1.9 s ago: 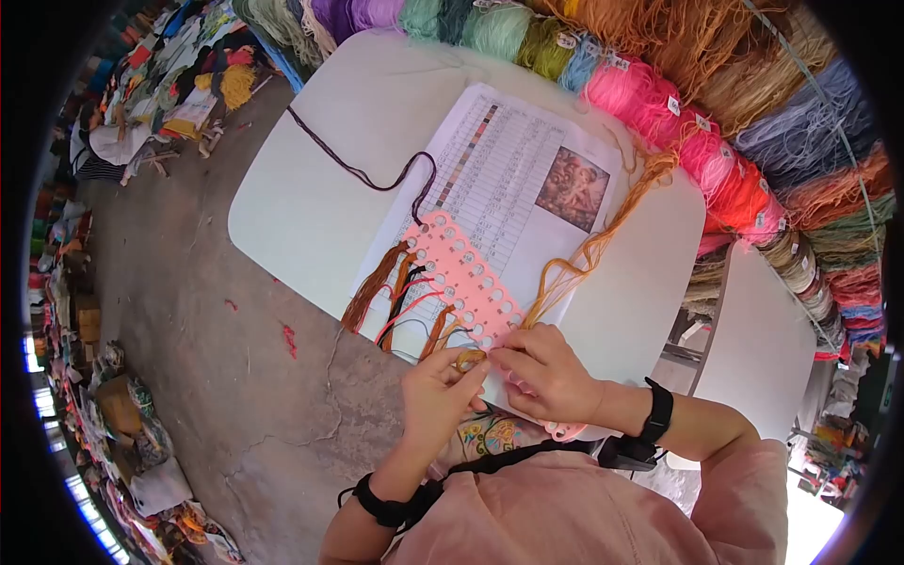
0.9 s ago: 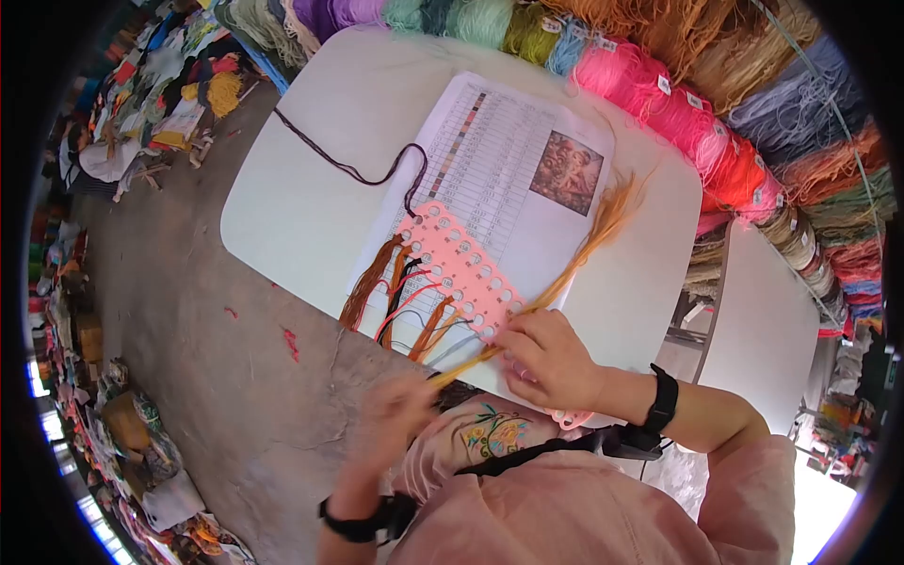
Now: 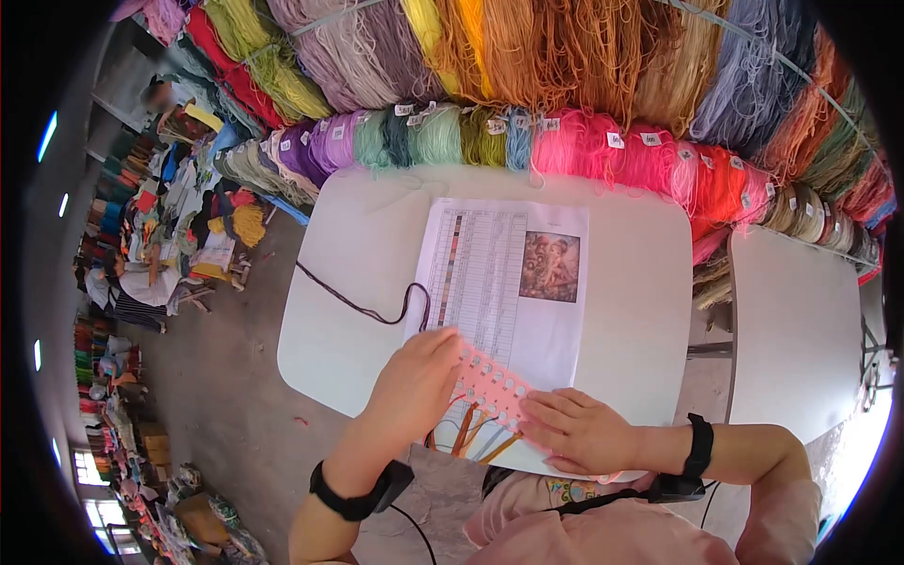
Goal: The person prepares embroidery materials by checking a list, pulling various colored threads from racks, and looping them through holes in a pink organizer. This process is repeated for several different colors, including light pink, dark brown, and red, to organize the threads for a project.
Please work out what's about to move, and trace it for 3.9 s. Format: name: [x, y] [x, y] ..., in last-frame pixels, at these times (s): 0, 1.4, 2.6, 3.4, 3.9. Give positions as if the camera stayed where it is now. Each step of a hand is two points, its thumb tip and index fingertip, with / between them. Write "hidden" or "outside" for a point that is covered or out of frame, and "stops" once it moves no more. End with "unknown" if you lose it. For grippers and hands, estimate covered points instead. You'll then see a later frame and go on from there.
left hand: [452, 369]/[457, 340] [448, 337]/[452, 303] [582, 340]/[563, 315] [842, 322]/[842, 316] [860, 308]/[859, 306]
right hand: [556, 461]/[529, 427] [546, 449]/[517, 411] [829, 353]/[825, 341] [860, 254]/[858, 253] [857, 252]/[854, 252]

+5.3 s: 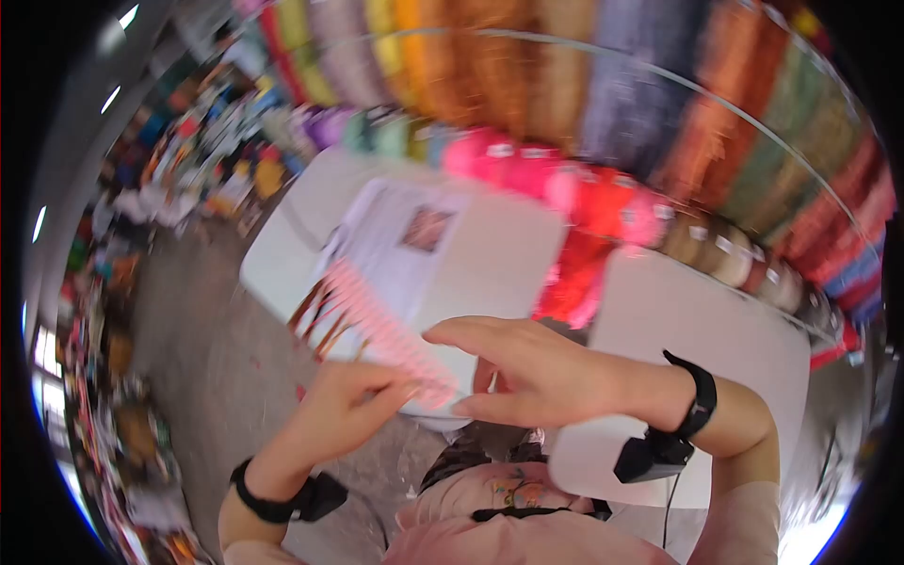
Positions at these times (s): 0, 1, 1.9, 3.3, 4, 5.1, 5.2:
pink thread organizer: [381, 328] [381, 328] [379, 326] [372, 323] [379, 327] [388, 345] [387, 345]
dark grey-brown thread: hidden [421, 182] [416, 258] [322, 415] [346, 344] stops
left hand: [412, 393]/[409, 400] [283, 382]/[291, 375] [366, 356]/[377, 348] [241, 440]/[240, 450] [319, 290]/[320, 274] [349, 283]/[353, 257] [349, 283]/[352, 257]
right hand: [468, 387]/[447, 361] outside [377, 336]/[372, 328] [384, 364]/[370, 347] [406, 359]/[405, 325] [430, 366]/[425, 338] [431, 367]/[426, 337]

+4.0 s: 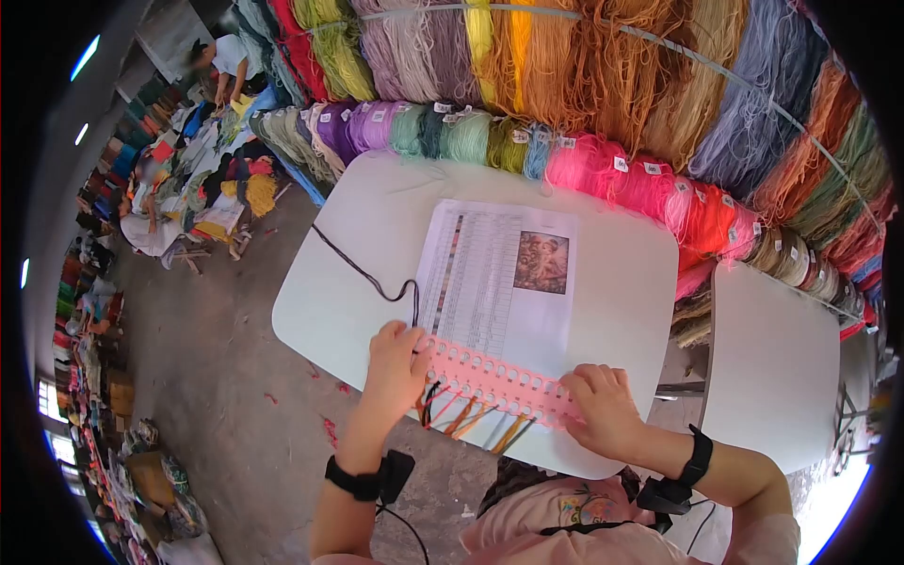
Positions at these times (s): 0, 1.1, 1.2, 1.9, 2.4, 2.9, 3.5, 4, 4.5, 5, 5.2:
pink thread organizer: [508, 384] [522, 402] [521, 402] [523, 402] [523, 401] [523, 398] [522, 397] [651, 557] [800, 547] [826, 497] [829, 475]
printed color list sheet: [497, 304] [497, 304] [497, 304] [497, 304] [497, 304] [497, 304] [499, 311] [635, 397] [828, 461] [848, 418] [847, 400]
golden yellow thread: [507, 435] [507, 435] [507, 435] [507, 435] [507, 435] [507, 435] [507, 435] [732, 543] [790, 554] hidden hidden
dark grey-brown thread: [518, 435] [518, 435] [518, 435] [518, 435] [518, 435] [518, 435] [518, 435] [736, 545] [791, 557] hidden hidden
left hand: [424, 354]/[420, 332] [465, 339]/[463, 303] [466, 338]/[461, 303] [461, 344]/[465, 308] [461, 342]/[464, 308] [461, 346]/[463, 311] [439, 293]/[417, 273] [603, 468]/[602, 445] [843, 470]/[841, 462] [860, 411]/[858, 409] [857, 390]/[854, 390]
right hand: [568, 420]/[565, 384] [596, 421]/[592, 393] [598, 421]/[594, 393] [596, 421]/[593, 395] [595, 421]/[592, 395] [590, 420]/[588, 392] [588, 426]/[593, 387] [721, 556]/[729, 542] unknown

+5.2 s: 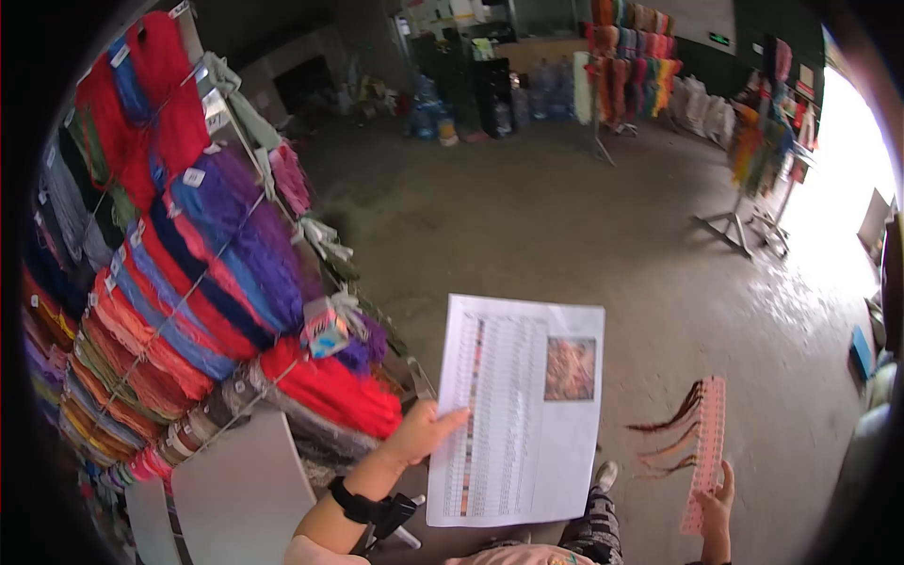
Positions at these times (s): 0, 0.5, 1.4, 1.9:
pink thread organizer: [709, 452] [584, 254] [391, 161] [273, 201]
printed color list sheet: [518, 410] [504, 270] [326, 191] [244, 250]
left hand: [466, 413]/[475, 409] [474, 291]/[476, 294] [322, 201]/[323, 206] [244, 254]/[243, 259]
right hand: [697, 494]/[720, 462] [608, 250]/[597, 234] [396, 154]/[389, 153] [279, 187]/[271, 189]

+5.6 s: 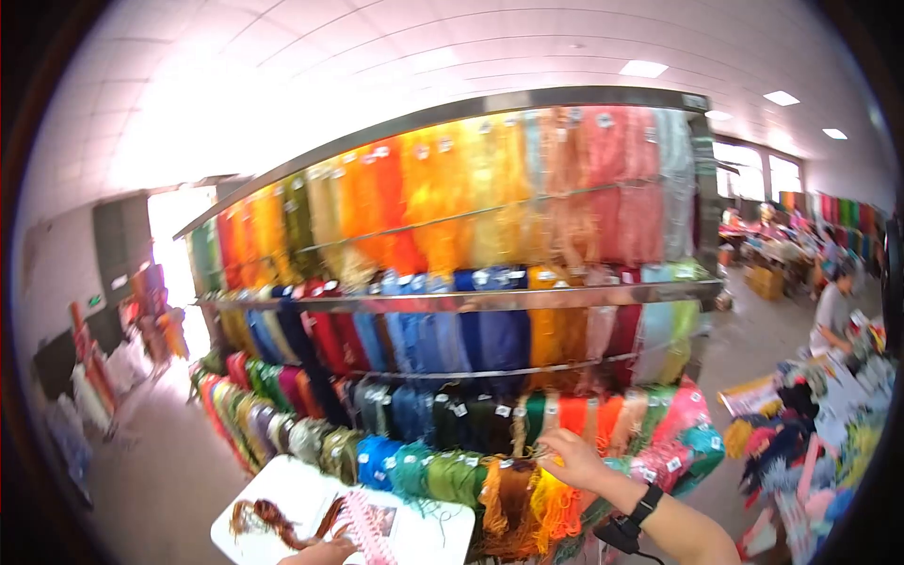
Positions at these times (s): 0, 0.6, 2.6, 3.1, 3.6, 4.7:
left hand: outside/[353, 553] [274, 562]/[274, 549] unknown
right hand: [542, 463]/[541, 442] [393, 497]/[395, 483] unknown

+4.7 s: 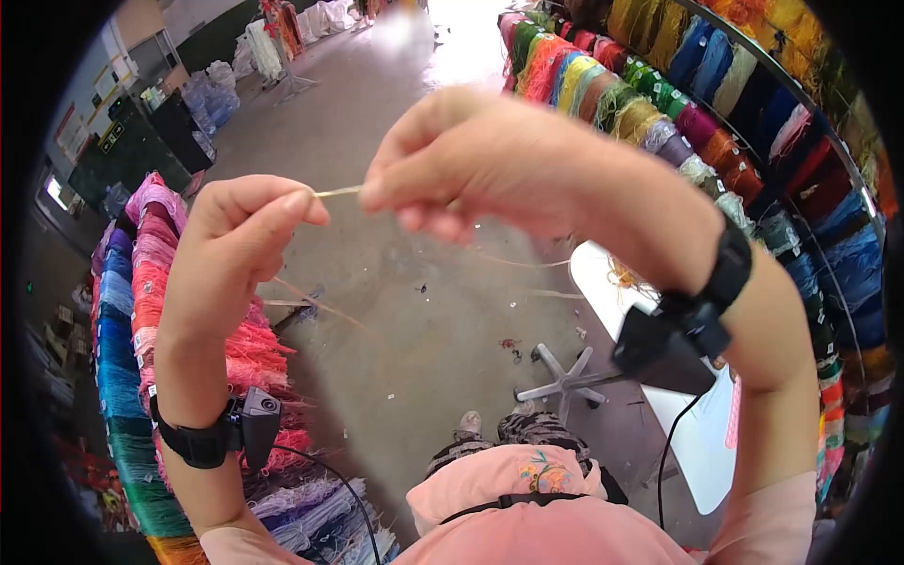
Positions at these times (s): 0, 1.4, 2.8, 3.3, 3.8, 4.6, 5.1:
beige thread: [340, 191] [781, 401] [772, 407] [627, 335] [704, 347] [711, 323] [697, 333]
left hand: [306, 199]/[326, 219] [747, 404]/[740, 401] [751, 391]/[750, 394] [604, 219]/[599, 221] [697, 387]/[708, 384] [665, 279]/[676, 256] [699, 393]/[713, 378]
right hand: [362, 191]/[379, 209] [755, 394]/[756, 389] [746, 407]/[751, 400] [729, 412]/[742, 397] [724, 425]/[744, 415] [760, 394]/[760, 399] [750, 400]/[751, 405]

